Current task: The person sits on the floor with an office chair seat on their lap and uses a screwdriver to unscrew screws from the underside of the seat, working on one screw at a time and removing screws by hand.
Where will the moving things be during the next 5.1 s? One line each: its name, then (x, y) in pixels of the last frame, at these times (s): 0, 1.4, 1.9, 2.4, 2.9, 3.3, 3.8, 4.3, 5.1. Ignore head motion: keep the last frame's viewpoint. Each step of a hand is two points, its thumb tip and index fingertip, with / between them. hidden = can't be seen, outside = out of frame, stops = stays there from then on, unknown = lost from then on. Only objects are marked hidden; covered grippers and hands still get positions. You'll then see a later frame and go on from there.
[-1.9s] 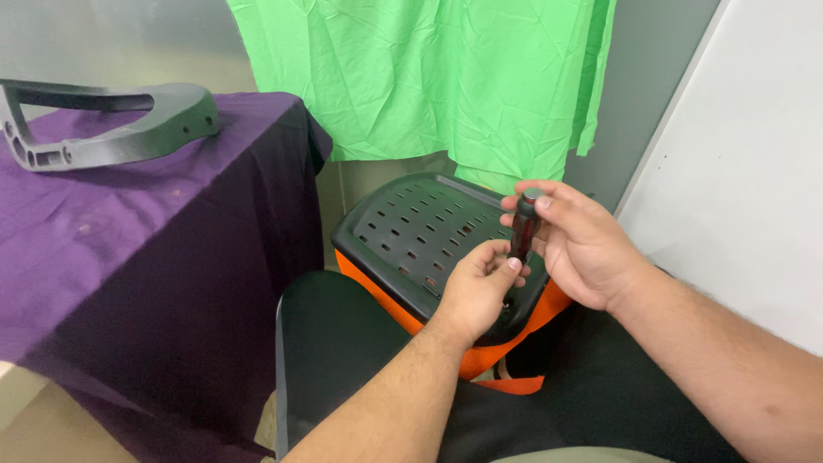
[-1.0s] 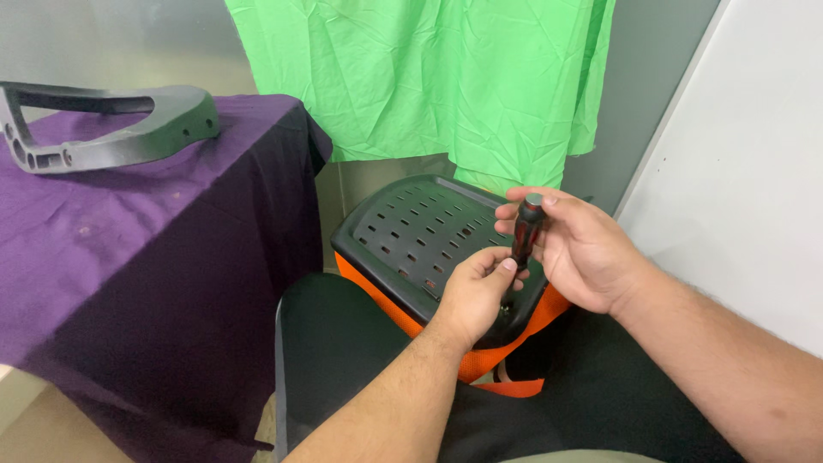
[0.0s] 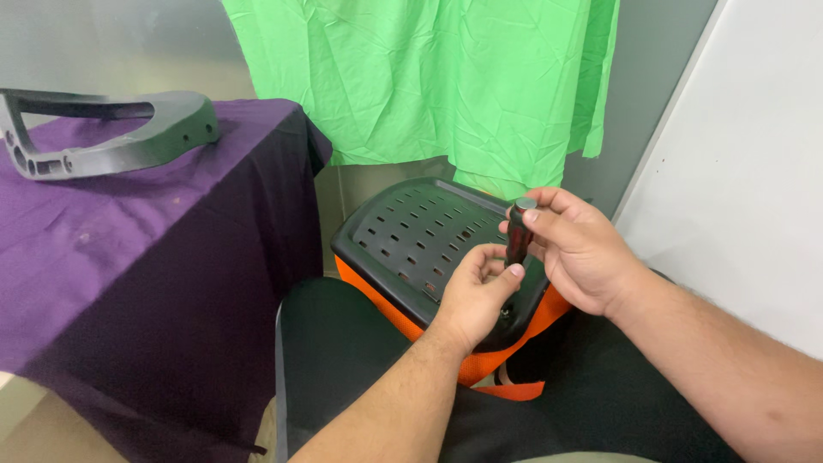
left hand: (517, 272)/(512, 260) (524, 292)/(513, 270) (526, 264)/(528, 254) (518, 267)/(523, 255) (522, 271)/(518, 257) (517, 266)/(527, 255) (536, 275)/(525, 255) (530, 271)/(520, 254) (525, 270)/(521, 259)
right hand: (527, 209)/(518, 199) (511, 232)/(513, 221) (539, 201)/(505, 208) (536, 208)/(515, 203) (524, 212)/(519, 200) (544, 202)/(517, 204) (535, 201)/(525, 199) (543, 190)/(526, 197) (545, 189)/(523, 201)

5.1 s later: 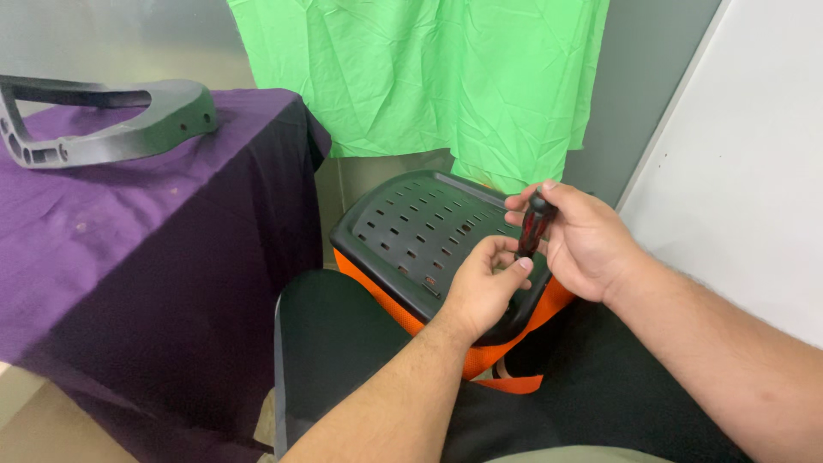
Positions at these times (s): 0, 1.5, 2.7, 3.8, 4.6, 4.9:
left hand: (527, 264)/(522, 253) (523, 256)/(533, 251) (524, 267)/(518, 258) (521, 261)/(521, 251) (462, 245)/(473, 252) (451, 290)/(433, 277)
right hand: (549, 182)/(527, 194) (553, 182)/(521, 196) (534, 195)/(528, 196) (533, 197)/(515, 192) (526, 213)/(523, 210) (544, 210)/(547, 202)

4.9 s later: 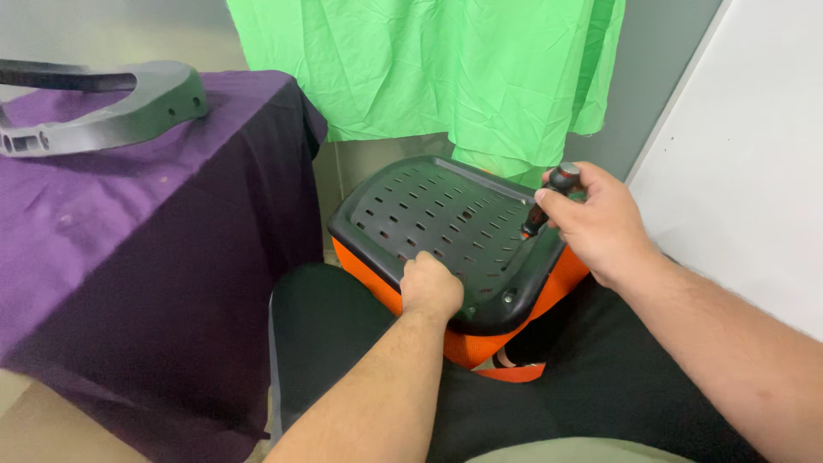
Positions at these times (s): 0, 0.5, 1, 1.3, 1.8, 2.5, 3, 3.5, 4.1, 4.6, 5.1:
black and red screwdriver: (541, 212) (520, 255) (521, 257) (521, 258) (525, 257) (524, 255) (566, 201) (569, 202) (576, 198) (579, 202) (559, 208)
black perforated chair shell: (444, 229) (444, 229) (444, 229) (444, 229) (444, 229) (444, 229) (453, 218) (470, 206) (473, 203) (483, 196) (478, 201)
orange padded chair seat: (472, 346) (472, 346) (472, 346) (472, 346) (472, 346) (472, 346) (557, 268) (569, 260) (569, 266) (577, 265) (553, 281)
left hand: (448, 278)/(430, 265) (452, 297)/(447, 290) (455, 274)/(450, 274) (451, 266)/(445, 270) (464, 280)/(471, 288) (495, 274)/(498, 273) (561, 251)/(541, 231) (549, 245)/(545, 228) (566, 231)/(563, 214) (562, 234)/(563, 217) (527, 242)/(529, 222)
right hand: (541, 196)/(544, 187) (521, 250)/(518, 239) (522, 252)/(521, 241) (522, 254)/(521, 243) (525, 254)/(523, 241) (525, 254)/(524, 241) (573, 212)/(569, 191) (573, 215)/(574, 197) (571, 228)/(569, 191) (580, 233)/(572, 196) (568, 234)/(553, 205)

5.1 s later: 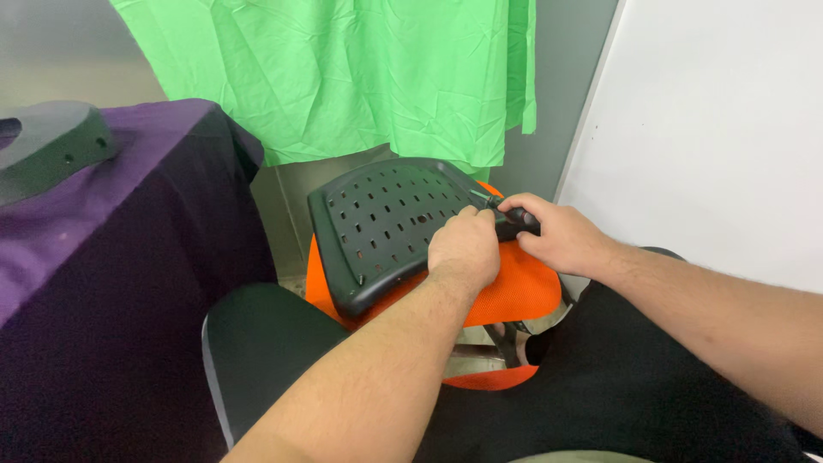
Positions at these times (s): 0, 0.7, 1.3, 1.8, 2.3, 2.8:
black and red screwdriver: (511, 212) (444, 235) (483, 238) (540, 253) (530, 254) (490, 259)
black perforated chair shell: (401, 226) (447, 214) (442, 215) (447, 216) (448, 215) (454, 221)
orange padded chair seat: (504, 292) (451, 322) (460, 332) (417, 290) (414, 289) (398, 291)
left hand: (482, 249)/(483, 228) (417, 252)/(416, 239) (467, 265)/(479, 256) (525, 271)/(531, 265) (511, 273)/(515, 261) (475, 270)/(472, 262)
right hand: (522, 238)/(504, 209) (460, 260)/(441, 231) (483, 253)/(475, 224) (534, 272)/(523, 243) (523, 271)/(515, 246) (485, 279)/(472, 252)

